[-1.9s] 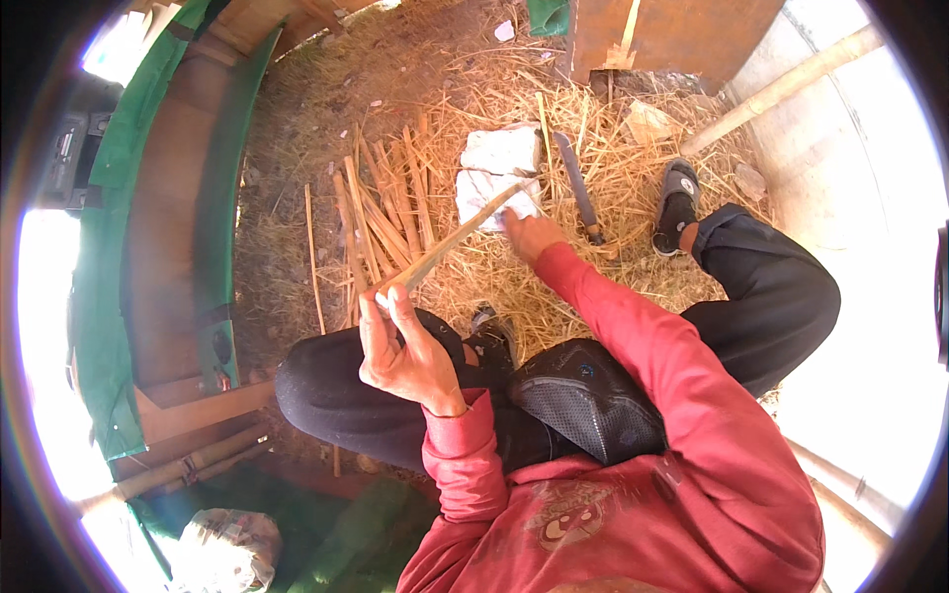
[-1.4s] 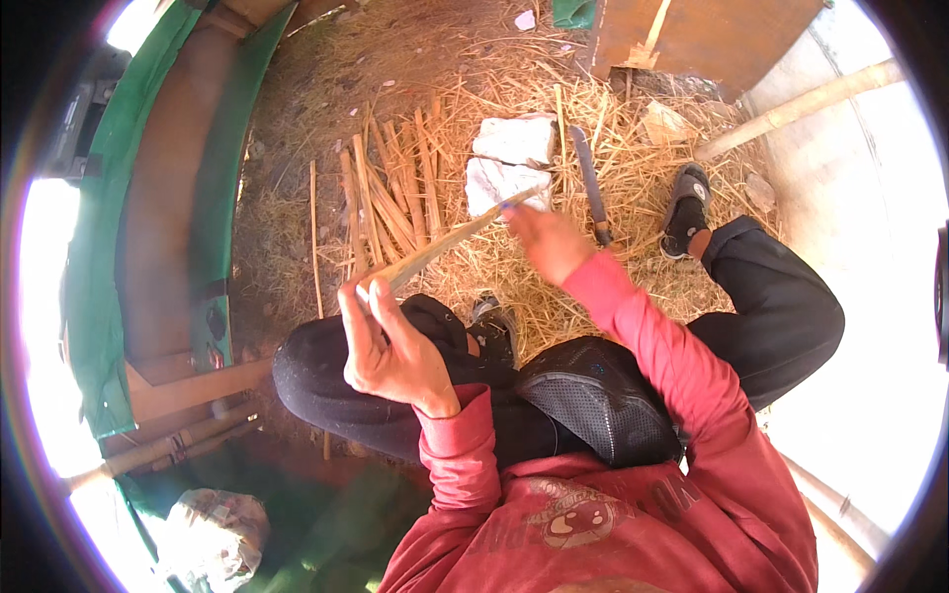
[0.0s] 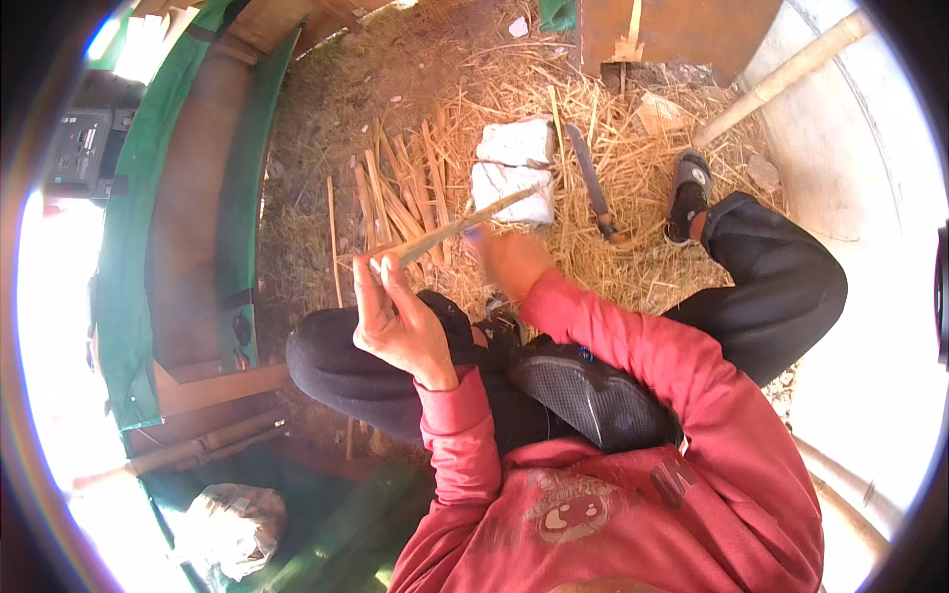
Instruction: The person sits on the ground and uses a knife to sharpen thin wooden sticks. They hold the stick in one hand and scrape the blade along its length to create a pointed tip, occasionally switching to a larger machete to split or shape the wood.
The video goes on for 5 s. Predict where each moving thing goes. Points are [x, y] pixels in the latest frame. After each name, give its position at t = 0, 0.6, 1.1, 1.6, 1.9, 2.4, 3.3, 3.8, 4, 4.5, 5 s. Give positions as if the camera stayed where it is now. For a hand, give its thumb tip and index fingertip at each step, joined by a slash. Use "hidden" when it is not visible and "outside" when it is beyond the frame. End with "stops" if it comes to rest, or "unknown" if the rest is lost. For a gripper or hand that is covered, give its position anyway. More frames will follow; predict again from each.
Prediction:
thin bamboo stick: [452, 228] [468, 218] [467, 221] [467, 214] [470, 210] [457, 180] [438, 114] [426, 125] [426, 134] [430, 139] [432, 139]
machete with dark blade: [592, 181] [592, 181] [592, 181] [592, 181] [592, 181] [592, 181] [606, 181] [622, 161] [610, 114] [540, 182] [575, 207]
blue utility knife: [473, 234] [528, 219] [550, 187] [546, 191] [510, 203] [526, 184] [562, 307] stops
left hand: [390, 254]/[368, 244] [395, 251]/[381, 240] [390, 251]/[372, 246] [388, 251]/[383, 242] [383, 247]/[375, 242] [398, 152]/[382, 143] [415, 45]/[400, 44] [384, 49]/[378, 59] [378, 63]/[367, 69] [382, 54]/[371, 55] [387, 58]/[378, 56]
right hand: [483, 239]/[498, 234] [518, 226]/[530, 224] [547, 197]/[554, 199] [537, 204]/[546, 195] [508, 212]/[522, 211] [514, 184]/[523, 188] [613, 224]/[630, 215] [622, 191]/[638, 190] [616, 131]/[627, 152] [550, 202]/[564, 217] [580, 223]/[595, 220]

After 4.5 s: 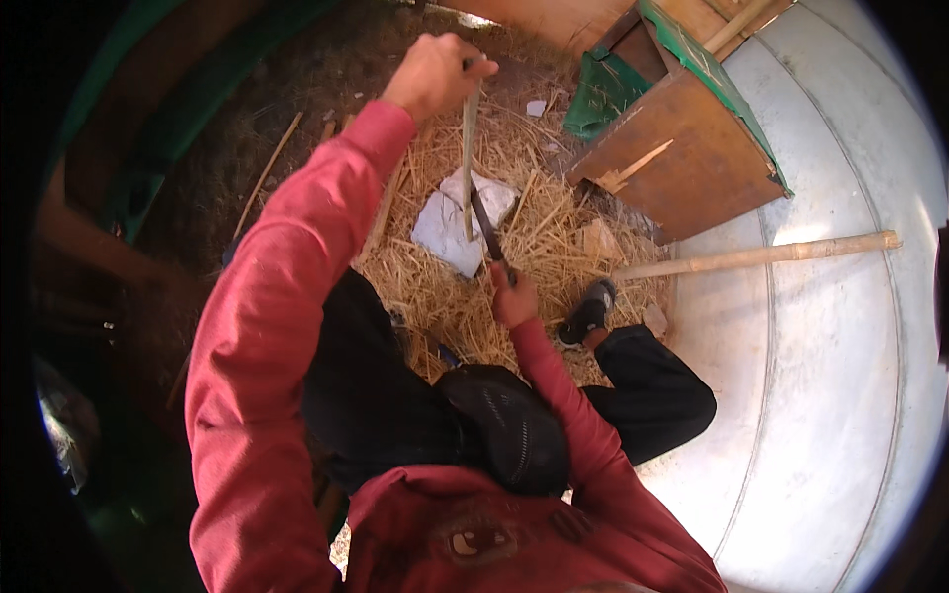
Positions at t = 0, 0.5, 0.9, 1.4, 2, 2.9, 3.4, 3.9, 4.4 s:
thin bamboo stick: [467, 154] [473, 156] [472, 155] [483, 142] [428, 103] [453, 97] [460, 114] [444, 118] [356, 91]
machete with dark blade: [492, 242] [495, 276] [522, 217] [490, 280] stops
left hand: [501, 66]/[484, 57] [506, 74]/[491, 63] [495, 71]/[489, 62] [491, 40]/[478, 39] [425, 31]/[429, 17] [452, 101]/[458, 95] [452, 92]/[443, 100] [427, 128]/[422, 114] [392, 66]/[399, 54]
right hand: [498, 262]/[498, 279] [497, 291]/[507, 295] [506, 269]/[503, 281] [507, 280]/[529, 272] [464, 258]/[444, 268] [472, 258]/[451, 254] [485, 255]/[450, 258] [568, 177]/[571, 173] [480, 316]/[487, 318]

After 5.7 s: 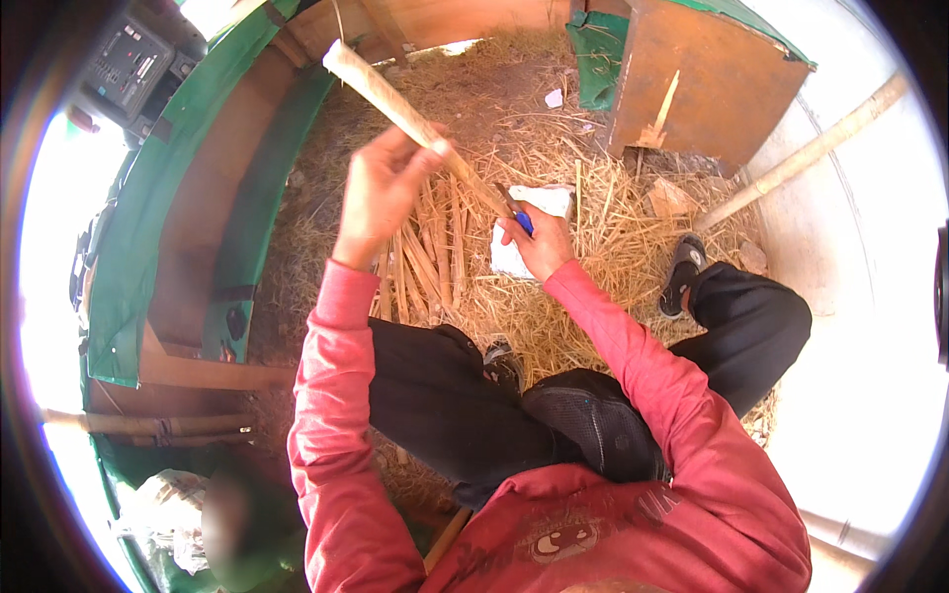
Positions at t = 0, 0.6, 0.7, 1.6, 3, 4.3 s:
thin bamboo stick: [437, 145] [471, 214] [478, 224] [482, 256] [502, 255] [490, 252]
blue utility knife: [520, 218] [553, 271] [558, 284] [544, 274] [511, 263] [490, 268]
left hand: [442, 151]/[438, 134] [440, 201]/[423, 184] [450, 213]/[437, 198] [457, 254]/[442, 237] [450, 276]/[436, 276] [439, 276]/[426, 267]
right hand: [501, 222]/[504, 213] [540, 259]/[539, 254] [545, 259]/[533, 263] [548, 295]/[547, 269] [518, 283]/[518, 265] [488, 294]/[497, 279]

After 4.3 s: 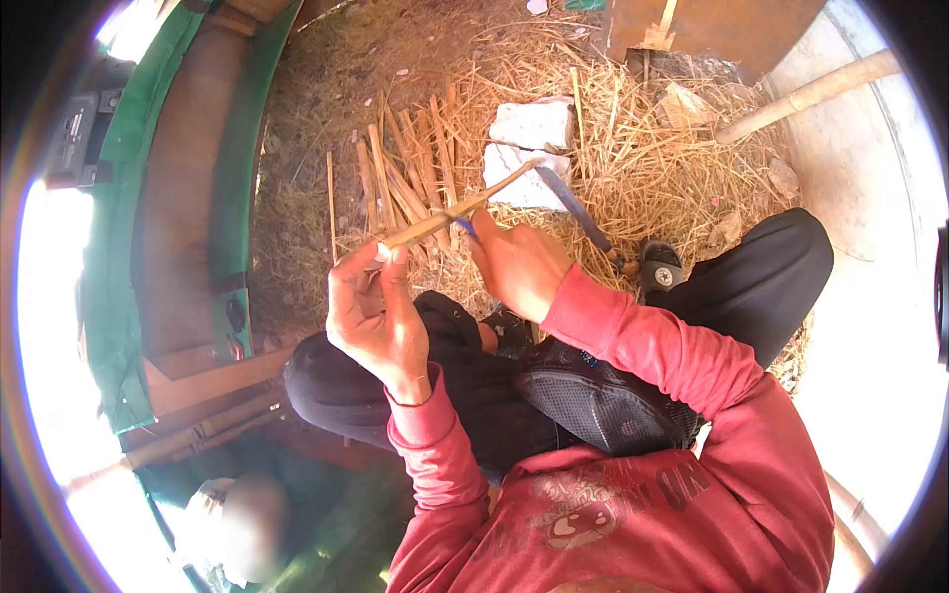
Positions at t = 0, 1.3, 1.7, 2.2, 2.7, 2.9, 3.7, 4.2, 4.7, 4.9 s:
thin bamboo stick: [457, 211] [462, 204] [469, 194] [465, 197] [462, 196] [462, 197] [471, 195] [472, 188] [487, 188] [491, 192]
blue utility knife: [466, 225] [440, 238] [543, 204] [478, 212] [536, 204] [481, 202] [443, 245] [471, 208] [490, 226] [482, 234]
left hand: [396, 255]/[378, 247] [390, 245]/[378, 229] [399, 237]/[381, 217] [397, 240]/[381, 217] [396, 234]/[379, 210] [396, 241]/[377, 217] [410, 252]/[386, 229] [408, 229]/[388, 210] [409, 216]/[385, 198] [411, 224]/[388, 204]
right hand: [470, 254]/[480, 232] [456, 263]/[464, 236] [532, 225]/[533, 209] [490, 228]/[501, 214] [529, 212]/[539, 206] [480, 222]/[491, 215] [458, 271]/[466, 240] [503, 229]/[507, 211] [490, 242]/[504, 229] [484, 253]/[502, 237]

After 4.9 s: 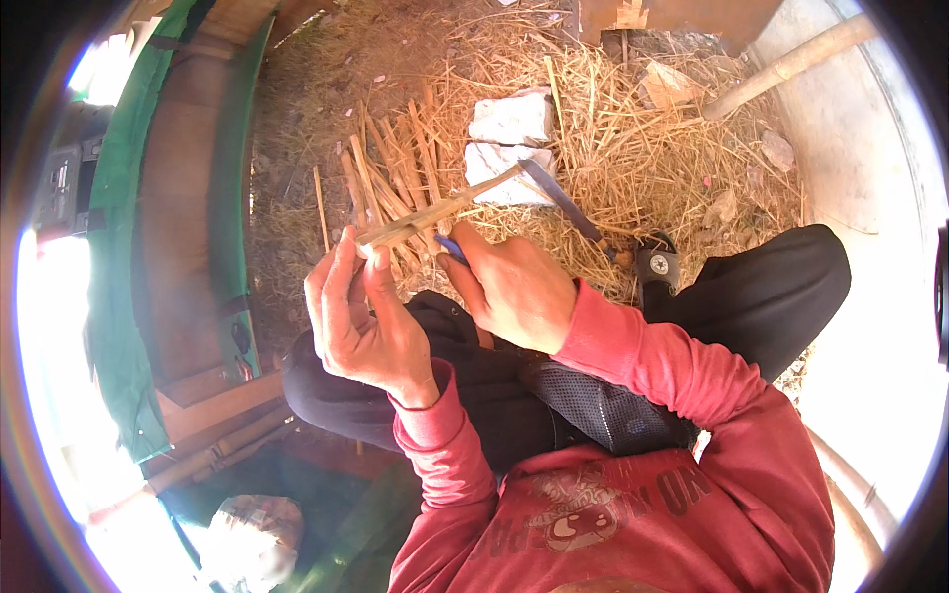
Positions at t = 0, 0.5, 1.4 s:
thin bamboo stick: [445, 208] [434, 217] [434, 224]
blue utility knife: [449, 246] [533, 180] [537, 193]
right hand: [452, 265]/[470, 247] [525, 198]/[539, 192] [531, 202]/[536, 191]

